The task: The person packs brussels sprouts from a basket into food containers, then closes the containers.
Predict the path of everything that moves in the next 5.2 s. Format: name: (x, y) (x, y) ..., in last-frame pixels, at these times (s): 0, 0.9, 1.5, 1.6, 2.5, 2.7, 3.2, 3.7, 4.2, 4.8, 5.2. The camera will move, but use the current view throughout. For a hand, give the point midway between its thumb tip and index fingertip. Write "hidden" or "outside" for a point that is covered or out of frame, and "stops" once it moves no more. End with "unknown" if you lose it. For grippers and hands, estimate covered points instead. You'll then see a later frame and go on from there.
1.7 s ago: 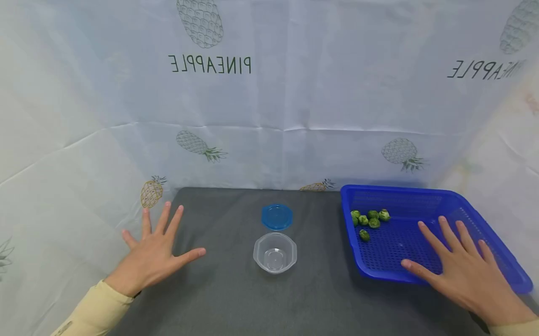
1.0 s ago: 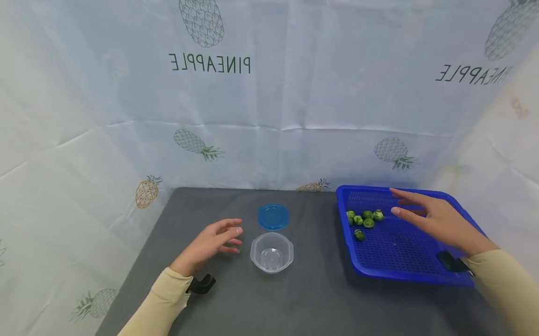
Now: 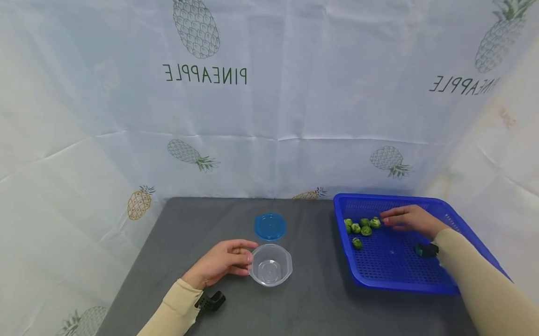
pale green brussels sprout: (376, 223) (374, 224) (379, 223) (376, 221) (276, 248) (271, 254) (271, 257) (269, 259) (267, 262) (268, 274) (268, 274)
right hand: (385, 220) (380, 226) (383, 222) (380, 219) (275, 252) (268, 259) (266, 262) (264, 264) (263, 267) (265, 263) (300, 241)

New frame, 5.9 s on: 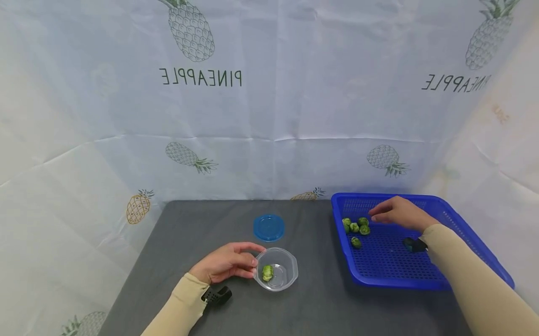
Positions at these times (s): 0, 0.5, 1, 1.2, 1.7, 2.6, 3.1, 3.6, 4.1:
green brussels sprout: (363, 221) (363, 221) (362, 222) (362, 221) (368, 220) (300, 235) (275, 260) (267, 271) (267, 276)
right hand: (374, 220) (372, 222) (367, 223) (365, 223) (369, 221) (302, 238) (274, 264) (268, 278) (266, 284)

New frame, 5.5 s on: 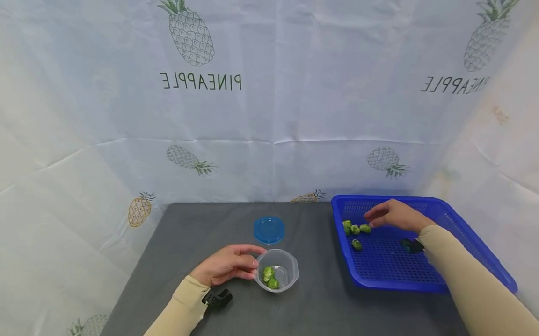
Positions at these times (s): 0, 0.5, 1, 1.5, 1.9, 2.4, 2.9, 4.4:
green brussels sprout: (365, 229) (365, 228) (364, 227) (363, 222) (335, 217) (284, 242) (279, 255) (279, 266)
right hand: (369, 224) (369, 230) (368, 230) (364, 224) (337, 219) (285, 245) (278, 259) (294, 245)

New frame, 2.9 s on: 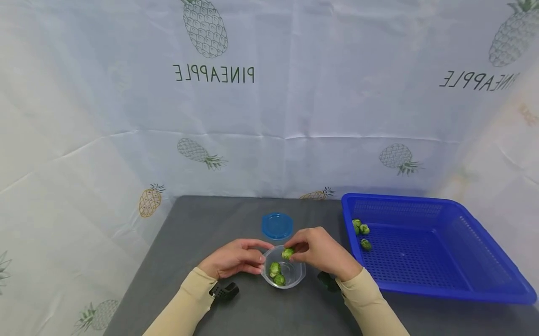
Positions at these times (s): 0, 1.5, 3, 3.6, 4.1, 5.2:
light green brussels sprout: (365, 229) (365, 229) (364, 229) (367, 227) (366, 220) (286, 263)
right hand: (287, 257) (304, 244) (365, 232) (368, 228) (368, 223) (285, 266)

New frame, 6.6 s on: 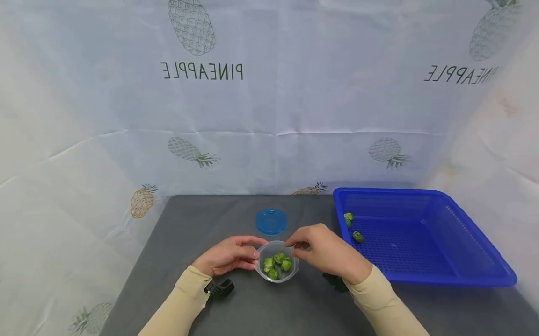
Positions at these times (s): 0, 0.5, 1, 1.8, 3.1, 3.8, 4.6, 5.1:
green brussels sprout: (349, 223) (349, 223) (349, 223) (349, 222) (351, 225) (360, 212) (274, 251) (268, 262)
right hand: (290, 253) (347, 218) (359, 220) (351, 223) (350, 228) (361, 213) (273, 253) (266, 264)

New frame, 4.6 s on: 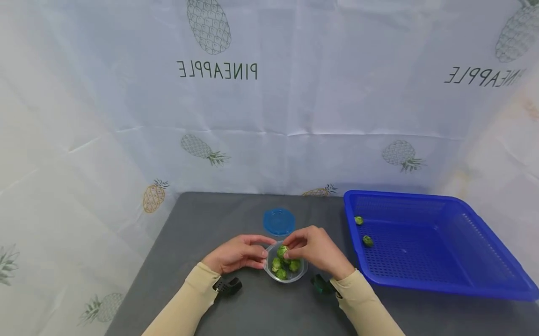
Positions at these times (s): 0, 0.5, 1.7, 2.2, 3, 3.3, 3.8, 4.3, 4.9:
green brussels sprout: (283, 252) (277, 262) stops
dark green brussels sprout: (367, 241) (367, 241) (367, 241) (367, 238) (367, 238) (368, 235) (364, 225) (294, 249) (288, 268)
right hand: (283, 253) (275, 265) (372, 228) (372, 239) (369, 241) (369, 238) (365, 227) (294, 252) (288, 270)

